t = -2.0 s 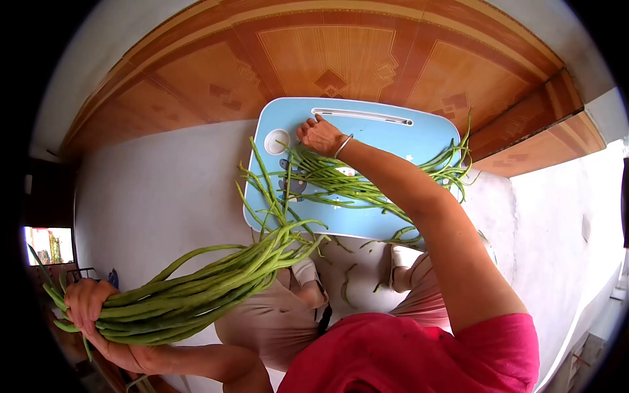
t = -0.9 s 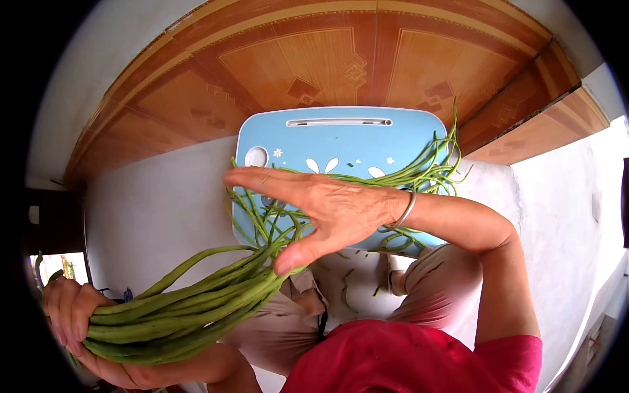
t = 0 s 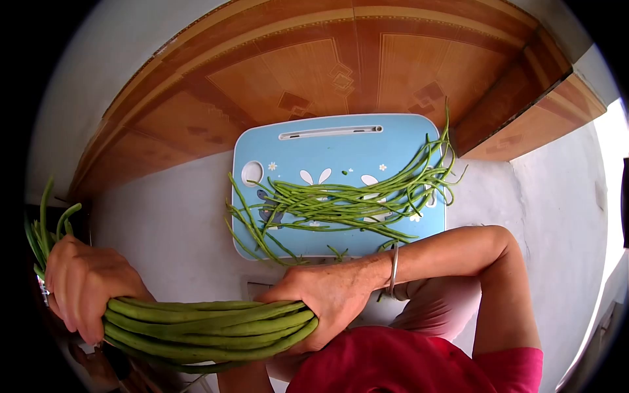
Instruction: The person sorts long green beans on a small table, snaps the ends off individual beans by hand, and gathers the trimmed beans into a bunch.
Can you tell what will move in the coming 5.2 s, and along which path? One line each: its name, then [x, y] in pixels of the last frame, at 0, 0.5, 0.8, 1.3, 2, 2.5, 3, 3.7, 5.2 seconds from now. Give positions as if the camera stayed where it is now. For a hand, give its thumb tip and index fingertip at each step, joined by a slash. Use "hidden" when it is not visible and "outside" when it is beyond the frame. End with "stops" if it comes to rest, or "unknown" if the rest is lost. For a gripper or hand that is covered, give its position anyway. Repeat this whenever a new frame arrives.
thick bunch of long green beans: [226, 332] [262, 302] [272, 250] [305, 141] [318, 162] [313, 159] [301, 160] stops
left hand: [55, 293]/[62, 292] [86, 264]/[95, 251] [121, 210]/[123, 180] [250, 113]/[251, 113] [285, 141]/[269, 137] [271, 149]/[254, 150] [261, 156]/[249, 151] [287, 152]/[283, 154] [282, 170]/[282, 163]
right hand: [294, 353]/[278, 327] [331, 319]/[310, 301] [337, 278]/[317, 256] [351, 141]/[343, 130] [357, 171]/[333, 148] [317, 163]/[310, 154] [311, 165]/[305, 156] [304, 161]/[306, 156] [305, 166]/[306, 156]

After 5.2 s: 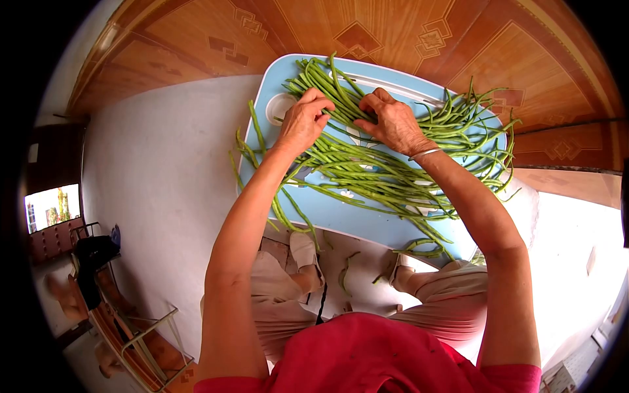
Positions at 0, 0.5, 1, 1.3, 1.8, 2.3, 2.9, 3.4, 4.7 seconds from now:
short green bean: hidden hidden [337, 107] [342, 108] [345, 110] [346, 111] [355, 110] [329, 95] [319, 199]
left hand: [326, 116]/[330, 109] [327, 116]/[331, 108] [338, 111]/[337, 105] [340, 112]/[340, 107] [344, 115]/[345, 110] [339, 113]/[338, 106] [352, 111]/[349, 108] [310, 61]/[320, 65] [324, 210]/[332, 207]
right hand: [361, 123]/[367, 110] [361, 123]/[367, 107] [353, 116]/[350, 112] [349, 113]/[347, 114] [356, 111]/[352, 112] [357, 121]/[354, 121] [360, 113]/[359, 114] [354, 105]/[351, 89] [368, 109]/[368, 108]

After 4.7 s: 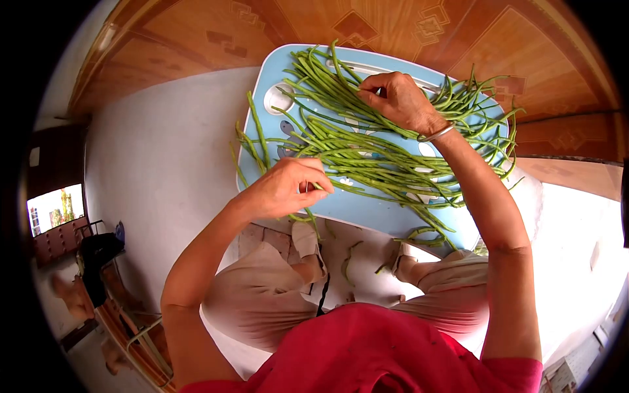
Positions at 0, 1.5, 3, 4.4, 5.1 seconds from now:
long green bean: hidden hidden hidden [298, 190] [266, 178]
left hand: [321, 197]/[329, 194] [314, 93]/[315, 80] [270, 183]/[271, 180] [237, 155]/[254, 147] [208, 152]/[233, 137]
right hand: [365, 94]/[365, 94] [293, 59]/[303, 57] [320, 187]/[323, 178] [377, 150]/[383, 145] [384, 264]/[395, 253]

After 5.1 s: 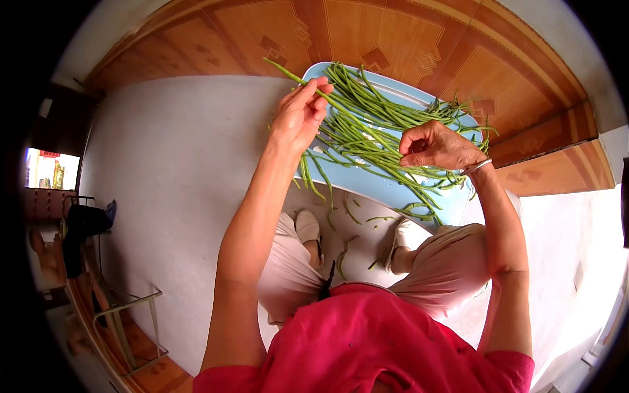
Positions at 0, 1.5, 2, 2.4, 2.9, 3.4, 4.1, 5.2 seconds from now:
long green bean: [339, 106] [259, 92] [222, 105] [209, 108] [213, 109] [215, 108] [216, 109] [246, 106]
left hand: [314, 81]/[327, 81] [211, 76]/[219, 71] [181, 92]/[190, 86] [169, 98]/[181, 89] [184, 92]/[198, 85] [183, 95]/[199, 86] [185, 96]/[199, 89] [206, 90]/[224, 83]
right hand: [402, 164]/[409, 160] [409, 153]/[406, 158] [388, 159]/[388, 165] [382, 177]/[380, 179] [450, 241]/[461, 246] [354, 176]/[342, 151] [577, 223]/[544, 240] [316, 175]/[313, 151]

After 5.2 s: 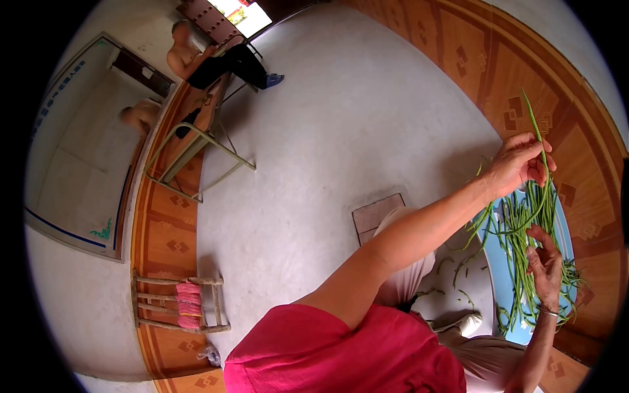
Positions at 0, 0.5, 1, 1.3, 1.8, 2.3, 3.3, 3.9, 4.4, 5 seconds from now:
long green bean: [546, 177] [548, 185] [530, 166] [523, 163] [520, 174] [526, 171] [528, 188] [550, 235] [563, 217] [551, 218]
long green bean: hidden hidden hidden hidden hidden hidden [542, 266] [581, 238] [567, 238] [555, 219]
left hand: [539, 140]/[547, 150] [541, 144]/[547, 154] [516, 114]/[523, 121] [507, 108]/[512, 112] [493, 96]/[498, 102] [503, 105]/[507, 111] [522, 127]/[529, 135] [566, 220]/[570, 223] [572, 218]/[576, 219] [566, 178]/[571, 178]
right hand: [531, 246]/[533, 230] [513, 248]/[509, 244] [509, 259]/[504, 258] [509, 264]/[505, 263] [512, 274]/[507, 279] [533, 265]/[534, 264] [541, 273]/[543, 270] [570, 256]/[568, 259] [552, 254]/[551, 254] [534, 257]/[527, 265]

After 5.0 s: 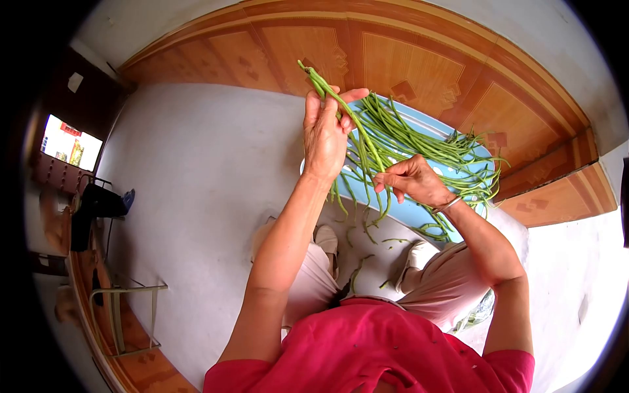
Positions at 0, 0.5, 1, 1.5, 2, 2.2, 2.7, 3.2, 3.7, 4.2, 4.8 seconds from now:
long green bean: [349, 138] [353, 150] [374, 164] [380, 172] [358, 163] [359, 158] [376, 158] [384, 147] [328, 144] [319, 142] [300, 166]
long green bean: [362, 133] [363, 151] [378, 166] [380, 172] [364, 169] [367, 163] [383, 157] [390, 148] [335, 136] [322, 138] [315, 143]
left hand: [331, 93]/[338, 87] [359, 105]/[364, 104] [391, 134]/[393, 133] [402, 136]/[403, 139] [366, 121]/[376, 127] [365, 118]/[373, 121] [370, 116]/[384, 109] [374, 116]/[387, 119] [233, 109]/[239, 104] [220, 118]/[223, 112] [222, 110]/[221, 110]
right hand: [380, 177]/[381, 188] [393, 154]/[390, 151] [424, 129]/[420, 123] [410, 128]/[418, 127] [391, 183]/[384, 180] [384, 167]/[380, 162] [377, 153]/[382, 168] [381, 144]/[381, 138] [393, 172]/[391, 186] [412, 166]/[402, 172] [420, 179]/[419, 180]

